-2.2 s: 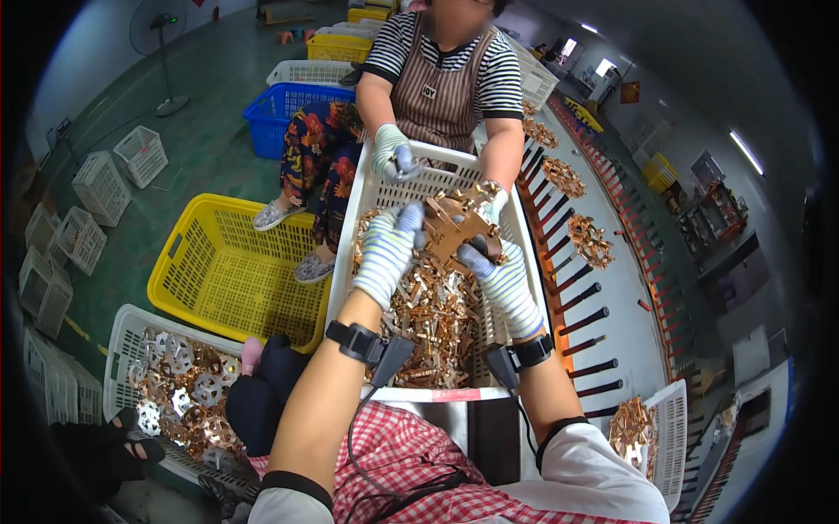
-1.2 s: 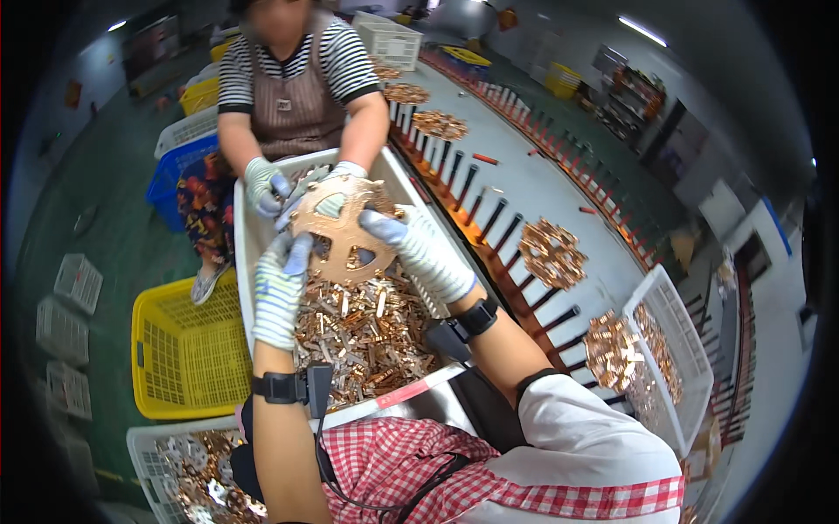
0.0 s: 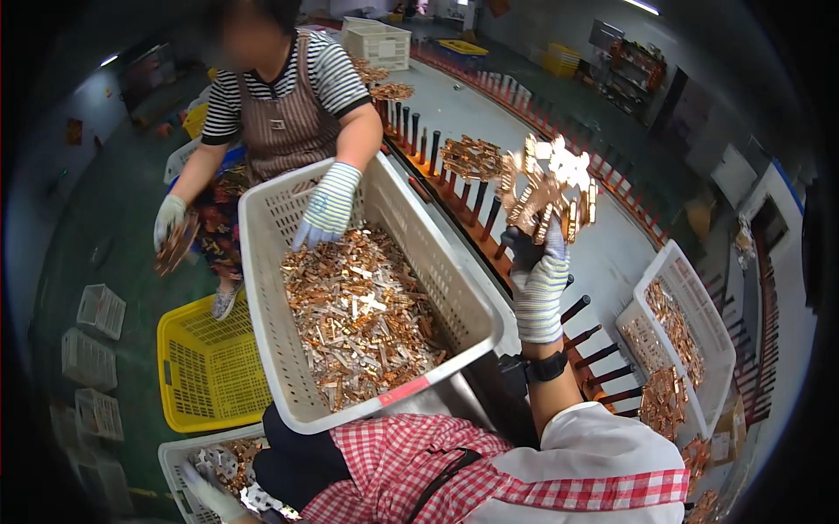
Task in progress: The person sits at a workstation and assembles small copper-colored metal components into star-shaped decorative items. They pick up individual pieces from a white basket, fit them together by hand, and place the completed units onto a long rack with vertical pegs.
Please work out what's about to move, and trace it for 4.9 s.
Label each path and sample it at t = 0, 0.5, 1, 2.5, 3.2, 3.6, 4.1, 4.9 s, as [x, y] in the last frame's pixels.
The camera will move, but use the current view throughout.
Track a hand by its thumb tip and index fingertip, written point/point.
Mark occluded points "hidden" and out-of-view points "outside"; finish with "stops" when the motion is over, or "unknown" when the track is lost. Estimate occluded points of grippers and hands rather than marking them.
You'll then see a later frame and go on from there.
copper spoked disc: [547, 186] [327, 205] [337, 228] [337, 246] [330, 245] [338, 245] [351, 211] [344, 246]
left hand: [207, 460]/[194, 452] [281, 221]/[283, 228] [300, 249]/[309, 259] [286, 240]/[296, 247] [281, 232]/[295, 239] [290, 237]/[291, 240] [328, 262]/[318, 254] [305, 235]/[313, 246]
right hand: [556, 224]/[543, 212] [337, 230]/[333, 206] [334, 249]/[333, 228] [351, 261]/[348, 251] [348, 261]/[343, 246] [350, 262]/[336, 241] [365, 228]/[363, 220] [362, 260]/[358, 246]

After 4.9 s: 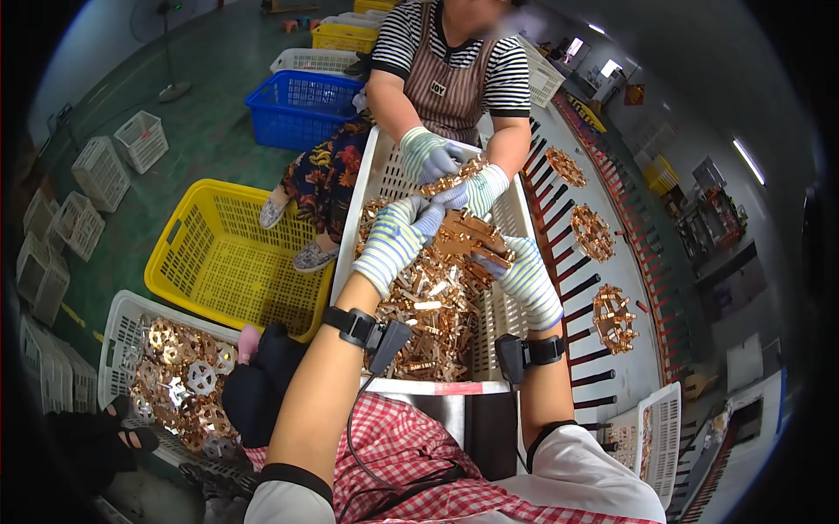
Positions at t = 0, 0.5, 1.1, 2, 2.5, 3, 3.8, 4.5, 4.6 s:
copper spoked disc: [468, 236] [525, 216] [461, 182] [496, 214] [481, 211] [466, 233] [468, 237] [450, 215] [454, 209]
left hand: [443, 205]/[439, 217] [446, 240]/[434, 238] [425, 194]/[433, 198] [428, 199]/[430, 210] [447, 214]/[438, 216] [441, 204]/[424, 213] [455, 221]/[440, 217] [411, 196]/[413, 200] [415, 196]/[415, 200]
right hand: [479, 259]/[480, 243] [528, 227]/[525, 218] [533, 222]/[503, 197] [503, 230]/[507, 212] [492, 233]/[490, 222] [468, 253]/[466, 243] [467, 260]/[470, 243] [608, 267]/[575, 237] [631, 305]/[598, 277]

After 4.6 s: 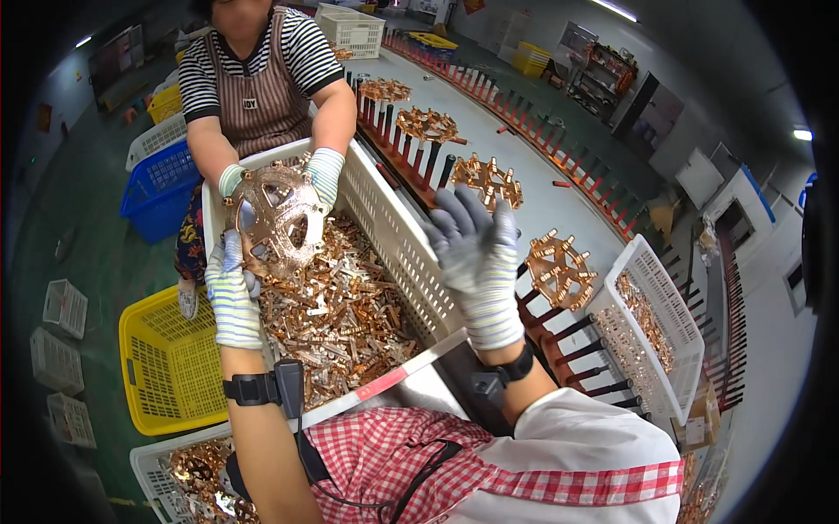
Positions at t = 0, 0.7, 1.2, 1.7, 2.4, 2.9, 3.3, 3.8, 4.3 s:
copper spoked disc: [277, 217] [200, 290] hidden hidden hidden hidden hidden hidden hidden
copper spoked disc: [486, 183] [489, 139] [287, 205] [306, 208] [303, 233] [335, 195] [314, 228] [306, 241] [329, 197]
left hand: [233, 232]/[240, 233] [152, 322]/[166, 323] [179, 523]/outside [223, 235]/[226, 242] [246, 233]/[252, 240] [224, 228]/[238, 226] [243, 230]/[239, 244] [250, 226]/[255, 235] [264, 226]/[272, 229]
right hand: [506, 202]/[456, 192] [495, 198]/[496, 174] [331, 197]/[309, 189] [328, 238]/[323, 208] [323, 241]/[310, 222] [351, 207]/[340, 192] [326, 240]/[313, 218] [321, 246]/[302, 229] [341, 214]/[332, 198]

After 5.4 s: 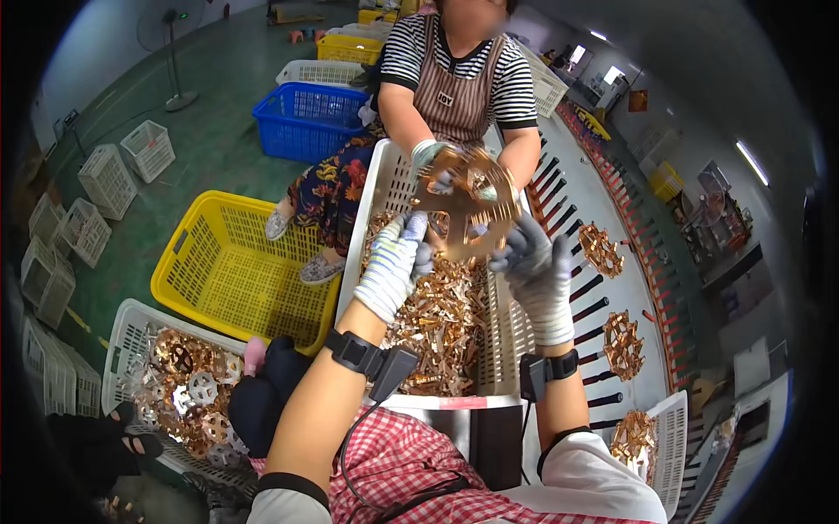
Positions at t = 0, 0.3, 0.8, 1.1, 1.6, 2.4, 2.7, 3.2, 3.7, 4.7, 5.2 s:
copper spoked disc: [465, 202] [498, 226] [471, 242] [480, 241] [472, 268] [462, 286] [487, 268] [468, 293] [511, 284] [189, 397] hidden
copper spoked disc: hidden hidden hidden hidden hidden hidden hidden [583, 283] [583, 283] [620, 299] [550, 270]
left hand: [423, 218]/[432, 226] [456, 236]/[450, 240] [428, 232]/[427, 245] [433, 237]/[432, 245] [433, 237]/[426, 241] [441, 251]/[427, 259] [434, 266]/[439, 281] [458, 284]/[451, 284] [484, 267]/[475, 265] [193, 421]/[180, 414] [293, 394]/[280, 350]
right hand: [540, 239]/[505, 217] [512, 241]/[505, 224] [483, 268]/[482, 254] [496, 268]/[499, 249] [481, 291]/[485, 275] [470, 299]/[473, 291] [498, 284]/[498, 271] [466, 312]/[468, 292] [549, 282]/[533, 269] [617, 320]/[615, 314] [567, 318]/[561, 296]

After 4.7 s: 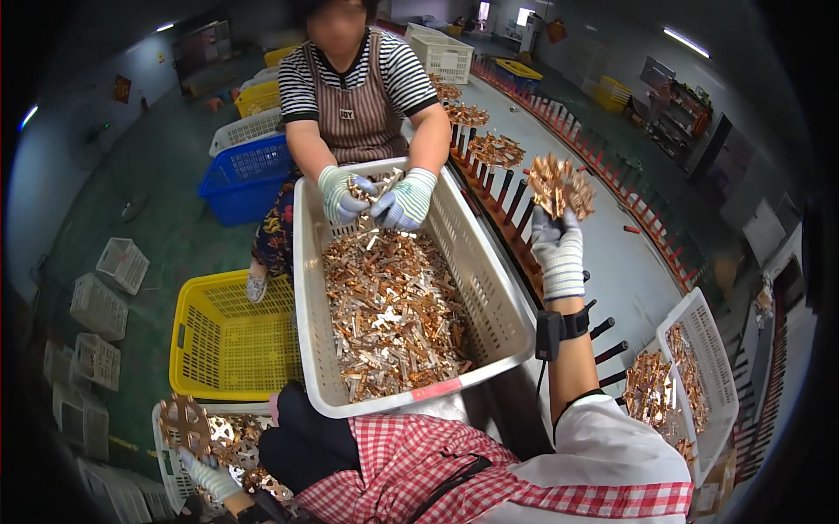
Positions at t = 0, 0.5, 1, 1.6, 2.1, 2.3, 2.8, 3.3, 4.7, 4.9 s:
copper spoked disc: [560, 186] [396, 161] [385, 198] [404, 198] [384, 222] [388, 210] [380, 229] [404, 211] [391, 194] [387, 203]
left hand: [190, 446]/[182, 445] [204, 350]/[202, 324] [355, 221]/[342, 206] [320, 222]/[335, 228] [335, 223]/[343, 228] [338, 221]/[342, 231] [323, 217]/[336, 224] [322, 219]/[333, 227] [383, 221]/[387, 231] [349, 220]/[352, 230]
right hand: [567, 209]/[563, 204] [436, 197]/[427, 183] [390, 221]/[397, 192] [413, 221]/[414, 199] [399, 242]/[398, 230] [406, 234]/[411, 200] [400, 253]/[397, 232] [418, 227]/[415, 211] [413, 206]/[412, 194] [408, 219]/[409, 206]

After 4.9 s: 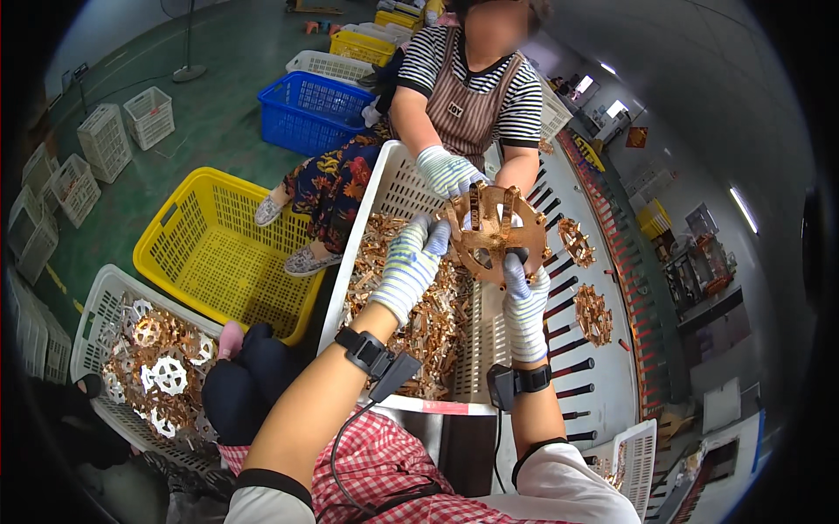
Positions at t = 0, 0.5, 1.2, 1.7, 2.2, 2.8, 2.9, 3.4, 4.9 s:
copper spoked disc: [494, 233] [529, 230] [495, 237] [505, 241] [498, 238] [527, 235] [497, 241] [447, 228] [142, 327]
copper spoked disc: hidden hidden hidden hidden hidden hidden hidden [627, 324] [646, 358]
left hand: [451, 226]/[441, 234] [451, 236]/[446, 244] [452, 226]/[446, 234] [476, 244]/[466, 248] [466, 243]/[458, 247] [463, 253]/[446, 234] [457, 239]/[445, 235] [417, 213]/[407, 220] [112, 330]/[112, 327]
right hand: [509, 260]/[510, 248] [526, 249]/[527, 245] [503, 261]/[503, 259] [509, 261]/[510, 263] [506, 259]/[507, 254] [539, 251]/[529, 245] [520, 259]/[509, 250] [612, 334]/[592, 297] [633, 371]/[619, 355]

